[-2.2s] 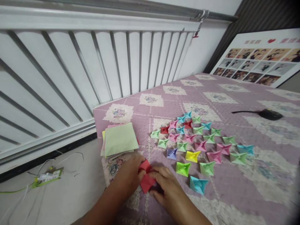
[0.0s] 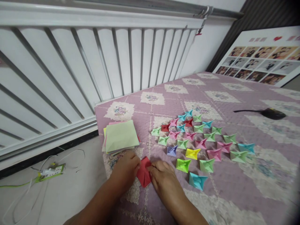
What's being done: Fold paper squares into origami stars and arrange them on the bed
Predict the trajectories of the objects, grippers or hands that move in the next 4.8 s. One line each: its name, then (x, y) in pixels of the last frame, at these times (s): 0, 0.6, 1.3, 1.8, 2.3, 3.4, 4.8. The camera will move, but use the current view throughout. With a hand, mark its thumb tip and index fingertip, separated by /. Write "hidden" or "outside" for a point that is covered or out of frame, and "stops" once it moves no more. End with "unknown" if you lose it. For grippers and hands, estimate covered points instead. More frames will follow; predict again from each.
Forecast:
left hand: (138, 165)/(139, 168) (138, 171)/(143, 171) (140, 171)/(143, 171) (145, 173)/(147, 172) (145, 174)/(146, 174) (147, 168)/(145, 172) (145, 167)/(149, 165)
right hand: (151, 173)/(145, 170) (150, 183)/(145, 172) (151, 176)/(149, 177) (150, 173)/(150, 175) (152, 179)/(150, 175) (154, 168)/(156, 175) (152, 174)/(148, 169)

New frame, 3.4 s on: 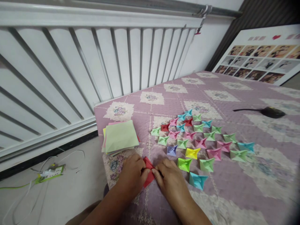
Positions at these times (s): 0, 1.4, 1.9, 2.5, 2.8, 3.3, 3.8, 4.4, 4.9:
red origami paper: (149, 172) (148, 174) (146, 174) (148, 172) (147, 175) (147, 175) (148, 172) (151, 180) outside
left hand: (147, 168)/(145, 172) (145, 167)/(149, 166) (144, 168)/(148, 166) (144, 169)/(148, 165) (145, 169)/(149, 165) (138, 180)/(149, 171) (140, 178)/(147, 170) (146, 182)/(148, 185) outside/(163, 216)
right hand: (154, 168)/(157, 175) (152, 174)/(148, 170) (155, 182)/(148, 171) (157, 182)/(152, 174) (156, 181)/(151, 174) (153, 186)/(148, 172) (152, 184)/(150, 173) (158, 183)/(152, 182) outside

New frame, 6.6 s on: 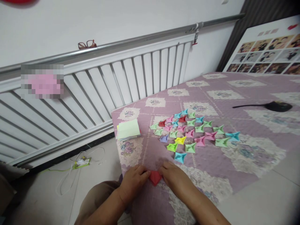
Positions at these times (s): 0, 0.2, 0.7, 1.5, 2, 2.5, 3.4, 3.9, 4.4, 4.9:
red origami paper: (155, 178) (156, 177) (154, 178) (152, 178) (152, 178) (152, 167) (154, 170) (155, 172) (156, 175) (154, 171)
left hand: (146, 176)/(150, 174) (146, 178)/(152, 174) (144, 182)/(152, 178) (144, 188)/(154, 182) (144, 189)/(154, 184) (146, 172)/(142, 160) (154, 169)/(155, 169) (153, 168)/(155, 170) stops
right hand: (162, 172)/(161, 176) (162, 174)/(162, 178) (162, 175)/(162, 177) (155, 172)/(155, 171) (155, 172)/(155, 172) (155, 165)/(158, 168) (154, 165)/(154, 168) (154, 164)/(153, 167) (153, 162)/(153, 166) (155, 167)/(157, 171)

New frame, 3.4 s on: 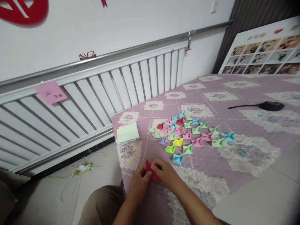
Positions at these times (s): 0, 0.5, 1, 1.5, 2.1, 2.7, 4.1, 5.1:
right hand: (152, 167)/(153, 170) (151, 165)/(152, 169) (151, 164)/(151, 168) (153, 169)/(155, 173) (155, 169)/(156, 173) (156, 170)/(159, 174) (155, 170)/(151, 173) (157, 180)/(154, 180)

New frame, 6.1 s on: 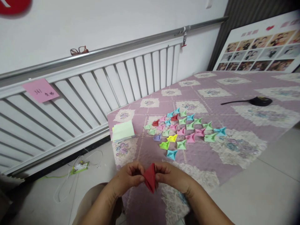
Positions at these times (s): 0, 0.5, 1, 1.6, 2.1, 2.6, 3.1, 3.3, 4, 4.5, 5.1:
red origami paper: (150, 178) (148, 175) (147, 171) (147, 168) (146, 165) (147, 166) (147, 166) (148, 165) (150, 170) (150, 165) (148, 164)
left hand: (146, 179)/(143, 175) (148, 178)/(151, 180) (149, 177)/(150, 176) (147, 177)/(148, 174) (144, 175)/(145, 173) (146, 178)/(151, 177) (149, 173)/(148, 173) (151, 171)/(149, 169) (151, 182)/(153, 181) (154, 172)/(152, 166) (151, 171)/(141, 151)
right hand: (155, 178)/(150, 179) (155, 178)/(148, 179) (152, 175)/(151, 176) (150, 174)/(151, 174) (149, 175)/(149, 173) (151, 175)/(152, 175) (151, 169)/(153, 173) (152, 167)/(154, 171) (153, 169)/(156, 173) (153, 165)/(155, 168) (153, 167)/(156, 169)

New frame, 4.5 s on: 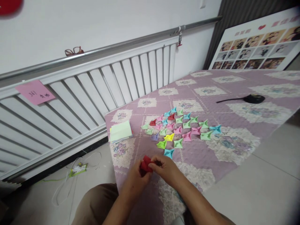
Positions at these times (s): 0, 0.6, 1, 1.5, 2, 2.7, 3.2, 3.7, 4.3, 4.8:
left hand: (151, 172)/(149, 166) (148, 171)/(138, 151) (145, 175)/(141, 153) (143, 174)/(140, 153) (146, 171)/(139, 153) (151, 172)/(152, 167) (149, 170)/(146, 175) (151, 169)/(152, 168) (149, 170)/(150, 167) (147, 168)/(147, 165)
right hand: (150, 165)/(152, 167) (150, 167)/(152, 168) (150, 175)/(143, 172) (149, 174)/(141, 170) (148, 170)/(145, 172) (149, 168)/(147, 169) (149, 167)/(147, 151) (149, 167)/(148, 168) (150, 166)/(150, 168) (149, 165)/(151, 168)

